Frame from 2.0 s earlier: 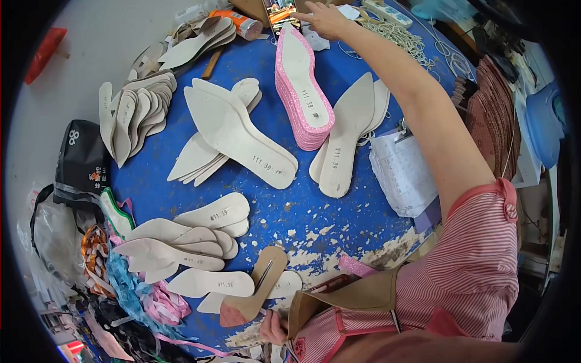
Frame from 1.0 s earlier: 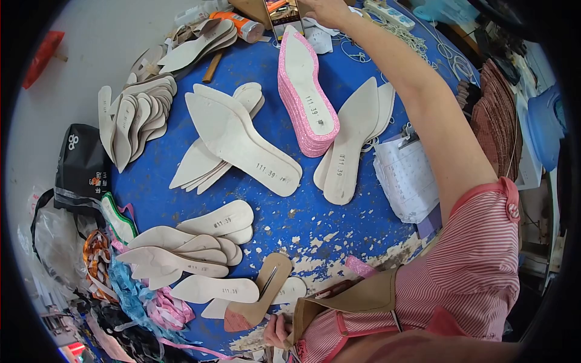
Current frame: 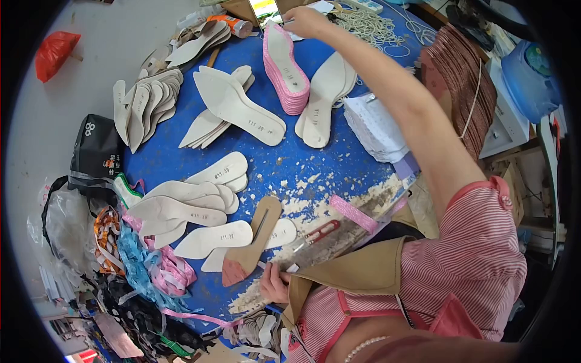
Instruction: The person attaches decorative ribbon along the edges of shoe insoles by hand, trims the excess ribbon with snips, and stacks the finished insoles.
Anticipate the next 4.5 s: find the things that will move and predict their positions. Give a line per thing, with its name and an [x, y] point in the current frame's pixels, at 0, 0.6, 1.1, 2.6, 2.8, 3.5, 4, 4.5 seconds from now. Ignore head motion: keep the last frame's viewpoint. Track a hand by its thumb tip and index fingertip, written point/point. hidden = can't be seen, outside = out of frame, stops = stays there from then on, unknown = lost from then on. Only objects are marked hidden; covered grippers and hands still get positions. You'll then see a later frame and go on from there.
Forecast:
pink patterned ribbon: [356, 215] [358, 213] [352, 250] [367, 240] [343, 253] [339, 269] [348, 254] [363, 257]
left hand: [279, 274]/[277, 265] [292, 279]/[287, 272] [339, 243]/[334, 225] [148, 256]/[148, 241] [149, 256]/[143, 242] [432, 243]/[445, 222] [400, 259]/[408, 244] [248, 278]/[232, 270]
right hand: [290, 27]/[287, 23] [362, 220]/[371, 212] [359, 250]/[368, 246] [463, 212]/[464, 214] [486, 223]/[487, 224] [422, 241]/[413, 229] [553, 159]/[554, 157] [373, 254]/[369, 253]

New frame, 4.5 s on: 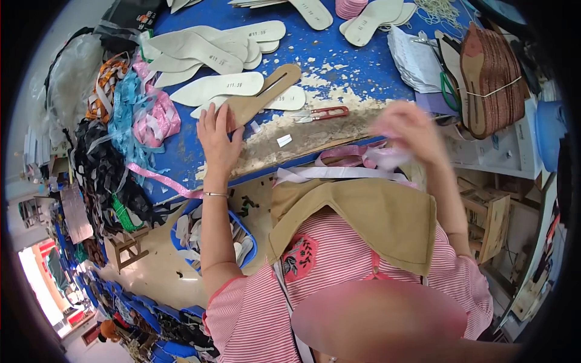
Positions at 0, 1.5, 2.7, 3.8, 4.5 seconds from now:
pink patterned ribbon: [359, 157] [392, 151] [327, 132] [332, 136] [355, 138]
white insole with brown underside: [256, 100] [295, 106] [297, 107] [302, 110] [330, 103]
left hand: [235, 127]/[225, 104] [258, 121]/[255, 113] [259, 121]/[239, 105] [273, 115]/[271, 106] [305, 108]/[306, 96]
right hand: [384, 121]/[379, 120] [350, 85]/[345, 90] [258, 107]/[265, 110] [290, 106]/[291, 107] [331, 96]/[333, 97]

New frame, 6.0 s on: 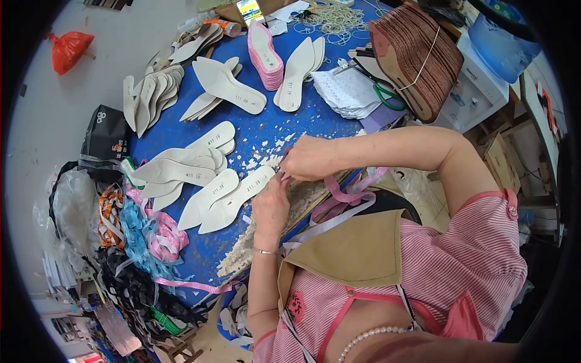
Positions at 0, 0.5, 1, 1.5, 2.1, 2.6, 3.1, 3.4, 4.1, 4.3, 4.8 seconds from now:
pink patterned ribbon: [340, 193] [345, 186] [334, 204] [335, 202] [346, 197] [341, 206] [361, 183] [359, 184] [332, 206] [331, 212] [309, 193]
white insole with brown underside: [289, 180] [251, 165] [246, 199] [224, 195] [288, 201] [282, 202] [286, 212] [283, 212] [255, 197] [253, 194] [212, 225]
left hand: [284, 182]/[280, 179] [244, 199]/[231, 180] [268, 187]/[264, 179] [231, 176]/[238, 171] [288, 189]/[279, 183] [275, 187]/[276, 189] [285, 193]/[280, 189] [292, 201]/[288, 196] [252, 178]/[245, 175] [257, 178]/[250, 173] [205, 227]/[207, 202]
right hand: [297, 171]/[298, 167] [282, 155]/[281, 151] [286, 187]/[289, 188] [303, 181]/[305, 181] [307, 165]/[300, 166] [299, 180]/[298, 181] [306, 209]/[306, 211] [303, 208]/[304, 208] [308, 199]/[310, 200] [311, 203]/[313, 204] [319, 186]/[324, 189]

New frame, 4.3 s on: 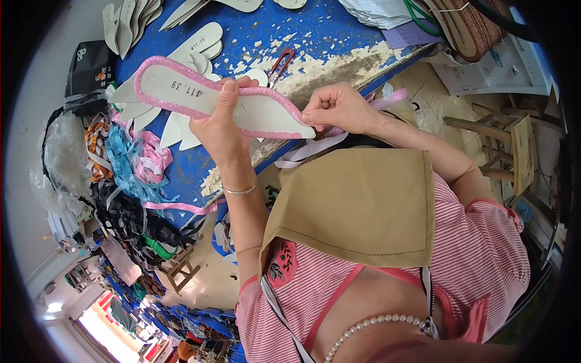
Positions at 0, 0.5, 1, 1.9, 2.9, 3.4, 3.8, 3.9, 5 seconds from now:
pink patterned ribbon: [332, 134] [306, 106] [338, 96] [325, 98] [320, 93] stops
white insole with brown underside: [229, 104] [179, 147] [207, 154] [216, 152] [216, 149] [237, 139] [231, 138] [242, 146] [200, 163]
red thread snips: [281, 67] [281, 67] [263, 56] [258, 31] [260, 110] [250, 124] [288, 129] [300, 138] [278, 117]
left hand: [233, 84]/[225, 78] [168, 151]/[171, 119] [192, 157]/[196, 136] [201, 157]/[202, 138] [207, 156]/[207, 133] [218, 132]/[220, 128] [208, 129]/[209, 127] [192, 134]/[197, 131] [220, 147]/[199, 138]
right hand: [308, 120]/[309, 122] [320, 100]/[327, 104] [271, 65]/[269, 62] [270, 41]/[264, 41] [263, 126]/[277, 136] [258, 136]/[275, 134] [290, 141]/[298, 143] [297, 145]/[301, 146] [274, 120]/[271, 116]

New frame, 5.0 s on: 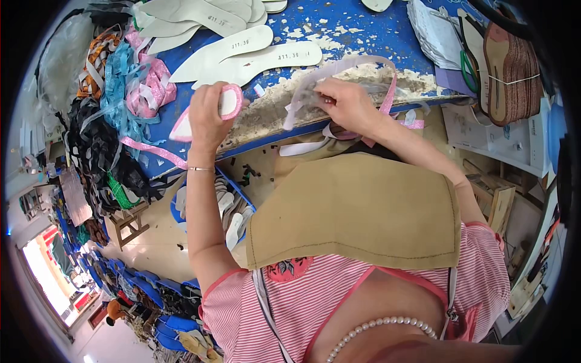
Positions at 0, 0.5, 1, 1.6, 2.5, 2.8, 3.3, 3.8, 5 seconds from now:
pink patterned ribbon: [389, 95] [396, 89] [350, 102] [391, 127] [394, 124] [400, 128] [384, 119] [367, 105] [392, 85]
white pointed insole: [257, 63] [257, 63] [257, 63] [257, 63] [257, 63] [261, 55] [341, 72] [340, 73] [354, 75]
red thread snips: [325, 97] [339, 98] [483, 186] [471, 107] hidden hidden [326, 48] [292, 53] [346, 37]
left hand: [245, 102]/[227, 83] [274, 92]/[271, 93] [158, 64]/[160, 65] [388, 95]/[398, 90] [195, 83]/[177, 81] [205, 77]/[202, 72] [294, 80]/[278, 61] [293, 78]/[266, 59] [309, 79]/[310, 75]
right hand: [317, 99]/[316, 93] [330, 108]/[337, 110] [484, 187]/[486, 188] [474, 112]/[472, 103] [548, 140]/[549, 139] [535, 126]/[537, 121] [325, 59]/[332, 66] [298, 61]/[305, 64] [346, 57]/[349, 56]

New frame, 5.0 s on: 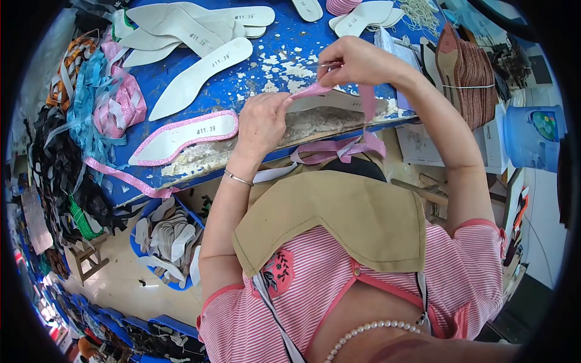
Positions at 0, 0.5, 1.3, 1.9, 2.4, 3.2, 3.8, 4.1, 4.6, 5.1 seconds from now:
pink patterned ribbon: [368, 109] [366, 125] [380, 140] [372, 127] [372, 141] [383, 148] [357, 151] [360, 149] [377, 145] [409, 147]
white pointed insole: [325, 101] [327, 104] [339, 108] [333, 106] [337, 106] [308, 66] [250, 95] [241, 74] [259, 84] [292, 127]
red thread snips: [329, 65] [345, 80] [409, 125] [344, 78] [361, 83] [375, 62] [337, 102] [356, 99] [382, 71] [422, 82]
left hand: [289, 104]/[289, 100] [311, 92]/[307, 88] [336, 96]/[315, 101] [337, 97]/[318, 99] [337, 96]/[321, 94] [304, 73]/[265, 36] [314, 95]/[311, 82] [300, 64]/[306, 66] [320, 74]/[331, 73] [334, 119]/[322, 118]
right hand: [328, 84]/[330, 83] [337, 97]/[335, 96] [407, 122]/[411, 121] [346, 90]/[348, 95] [351, 92]/[358, 97] [371, 76]/[371, 70] [329, 108]/[332, 105] [342, 108]/[346, 110] [365, 79]/[359, 76] [404, 95]/[403, 90]

